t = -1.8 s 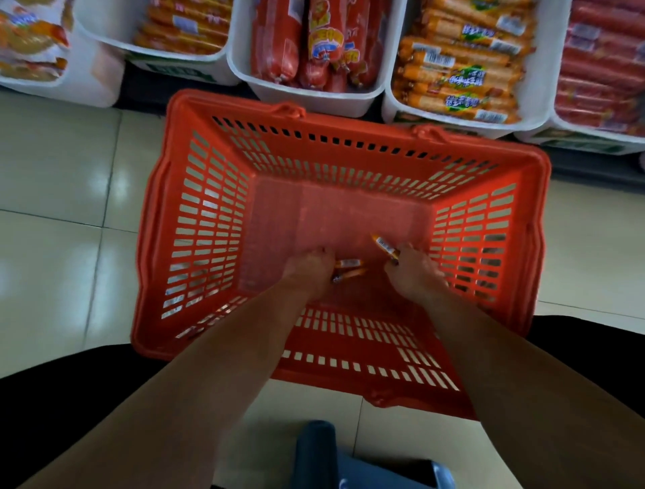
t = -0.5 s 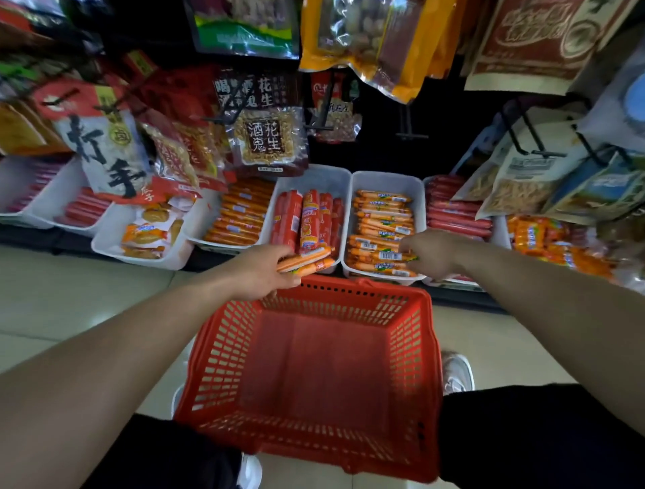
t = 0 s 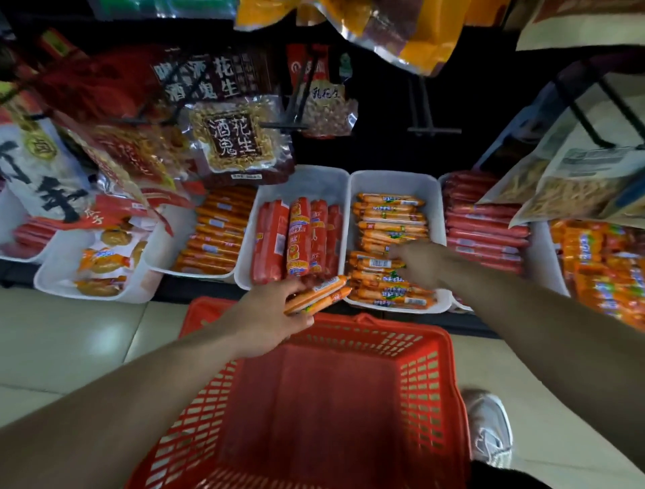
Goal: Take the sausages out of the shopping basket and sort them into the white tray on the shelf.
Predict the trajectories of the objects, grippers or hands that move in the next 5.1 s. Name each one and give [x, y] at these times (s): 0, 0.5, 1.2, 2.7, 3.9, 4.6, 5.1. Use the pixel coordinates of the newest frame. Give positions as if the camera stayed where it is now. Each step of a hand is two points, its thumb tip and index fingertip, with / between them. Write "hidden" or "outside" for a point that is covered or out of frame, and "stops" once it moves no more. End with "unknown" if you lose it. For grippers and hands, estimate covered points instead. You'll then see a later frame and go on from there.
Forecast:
bunch of small orange sausages: [319, 295] [400, 261] [400, 262] hidden hidden hidden hidden
left hand: [314, 315]/[316, 295] [381, 266]/[382, 248] [393, 265]/[399, 240] [395, 229]/[380, 224] [397, 235]/[391, 202] [391, 226]/[369, 199] [390, 207]/[369, 184]
right hand: [398, 269]/[385, 253] [444, 279]/[447, 256] [412, 274]/[413, 235] [400, 279]/[410, 232] [413, 241]/[400, 215] [425, 240]/[426, 214] [417, 242]/[426, 209]

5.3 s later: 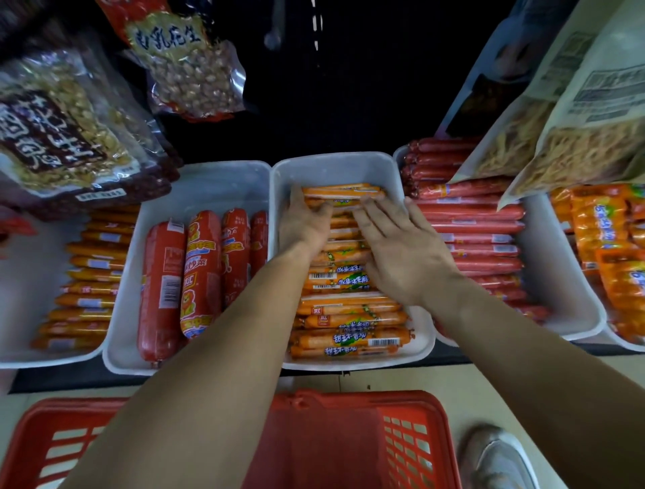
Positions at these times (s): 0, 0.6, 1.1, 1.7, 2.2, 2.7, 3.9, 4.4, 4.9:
left hand: [327, 198]/[304, 182] [321, 204]/[318, 187] [325, 199]/[318, 189] [341, 202]/[314, 194] [330, 217]/[308, 213] [335, 239]/[312, 230] [338, 280]/[318, 273] [339, 287]/[323, 259] [197, 366]/[210, 339]
right hand: [362, 251]/[359, 202] [348, 240]/[355, 201] [348, 241]/[354, 202] [347, 243]/[354, 205] [346, 242]/[354, 204] [347, 269]/[344, 232] [355, 291]/[357, 252] [357, 292]/[357, 256] [292, 344]/[282, 346]

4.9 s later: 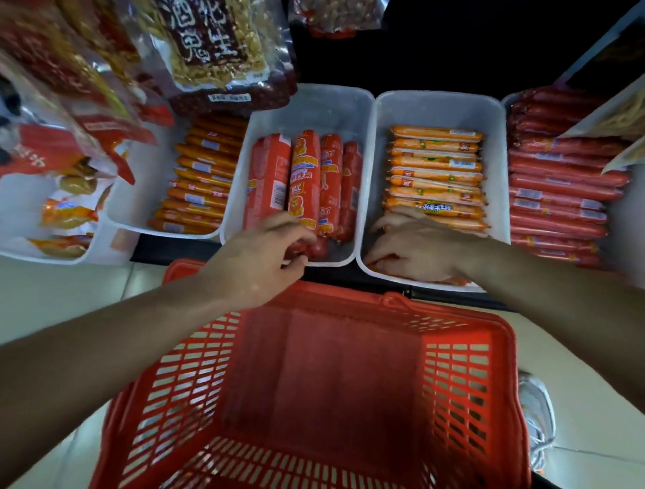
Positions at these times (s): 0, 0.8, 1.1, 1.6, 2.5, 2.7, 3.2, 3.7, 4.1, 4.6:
left hand: [304, 257]/[314, 238] [309, 255]/[319, 235] [312, 254]/[320, 236] [401, 232]/[407, 199] [430, 171]/[425, 135] [441, 207]/[434, 165] [445, 172]/[436, 134] [449, 171]/[437, 131] [465, 184]/[461, 136] [443, 171]/[412, 133]
right hand: [374, 260]/[360, 262] [371, 258]/[364, 261] [372, 258]/[376, 267] [456, 265]/[452, 207] [454, 201]/[456, 161] [464, 186]/[463, 151] [464, 201]/[469, 159] [487, 197]/[484, 160] [489, 205]/[484, 168] [486, 205]/[486, 166]

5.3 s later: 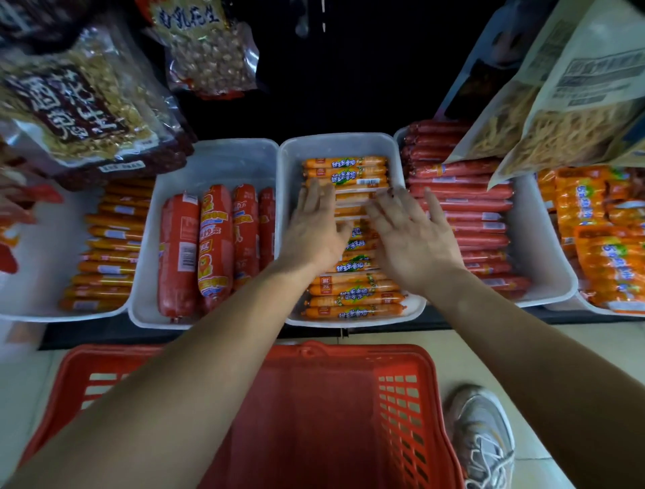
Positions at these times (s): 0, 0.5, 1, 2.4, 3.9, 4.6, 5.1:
thick red sausage: [179, 256] [179, 256] [179, 256] [180, 245] [167, 256] [212, 252] [205, 242]
thick red sausage: [246, 237] [246, 237] [246, 237] [200, 247] [51, 287] stops
thick red sausage: [267, 230] [267, 230] [267, 230] [250, 226] [234, 235] [227, 254] [215, 254]
slim red sausage: hidden hidden hidden hidden [139, 260] [136, 246] [146, 257]
left hand: [351, 218]/[325, 175] [326, 254]/[310, 199] [107, 370]/[103, 286] [189, 266]/[175, 213] [133, 258]/[137, 252] [188, 261]/[196, 233] [203, 255]/[194, 205]
right hand: [375, 244]/[370, 202] [366, 246]/[353, 201] [245, 302]/[245, 247] [225, 271]/[231, 227] [164, 270]/[144, 225] [212, 242]/[216, 211] [196, 260]/[203, 197]

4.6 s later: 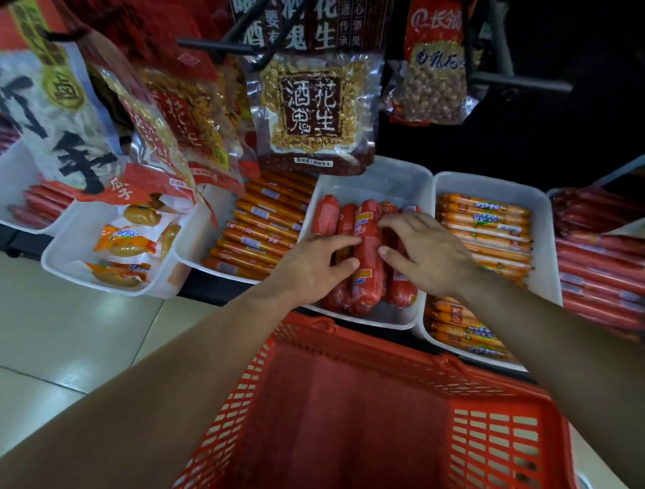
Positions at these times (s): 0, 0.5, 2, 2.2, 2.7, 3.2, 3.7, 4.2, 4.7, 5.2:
thick red sausage: [368, 255] [363, 245] [365, 245] [365, 245] [364, 247] [386, 255] [393, 260] [395, 253] [382, 239] [379, 236]
thick red sausage: [405, 264] [407, 262] [402, 277] stops
slim red sausage: [321, 234] [322, 245] [320, 245] [319, 247] [321, 246] [321, 245] [319, 248] stops
left hand: [360, 260]/[361, 235] [368, 257]/[364, 210] [334, 245]/[320, 211] [329, 243]/[322, 210] [344, 250]/[332, 212] [341, 272]/[336, 232] [326, 261]/[335, 214] [316, 256]/[318, 217] [308, 246]/[313, 222] [309, 245]/[314, 223]
right hand: [381, 248]/[380, 221] [368, 261]/[373, 205] [384, 223]/[387, 199] [388, 217]/[383, 197] [367, 218]/[374, 187] [373, 241]/[378, 216] [354, 257]/[342, 216] [340, 244]/[345, 212] [326, 240]/[331, 188] [316, 246]/[324, 191]

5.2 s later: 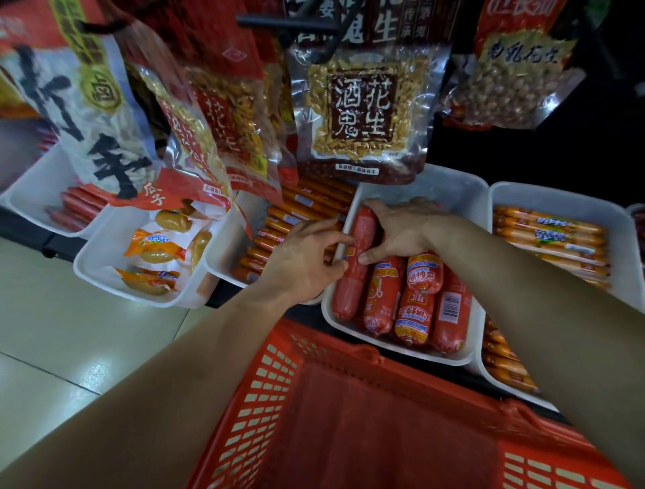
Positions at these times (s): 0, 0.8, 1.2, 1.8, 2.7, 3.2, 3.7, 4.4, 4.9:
thick red sausage: [426, 252] [434, 253] [446, 256] [444, 258] [443, 283] [443, 281] [409, 297] [417, 289] [417, 296]
thick red sausage: [386, 282] [388, 280] [392, 277] [389, 278] [397, 274] [362, 263] [357, 264] [358, 274] [353, 282]
thick red sausage: [416, 302] [416, 302] [416, 302] [416, 302] [416, 302] [416, 302] [386, 276] [392, 278] [392, 284]
slim red sausage: [355, 262] [355, 264] [354, 270] [355, 270] [373, 274] [385, 277] hidden hidden hidden
left hand: [347, 260]/[353, 236] [347, 271]/[358, 246] [357, 269]/[358, 252] [364, 285]/[357, 258] [413, 293]/[415, 240] [373, 266]/[378, 235] [361, 253]/[367, 234] [410, 259]/[399, 208] [402, 255]/[400, 217]
right hand: [356, 261]/[364, 200] [368, 261]/[378, 201] [375, 258]/[382, 209] [372, 253]/[383, 211] [430, 260]/[429, 215] [433, 263]/[431, 219] [381, 260]/[392, 222] [412, 263]/[430, 216] [410, 238]/[419, 220]

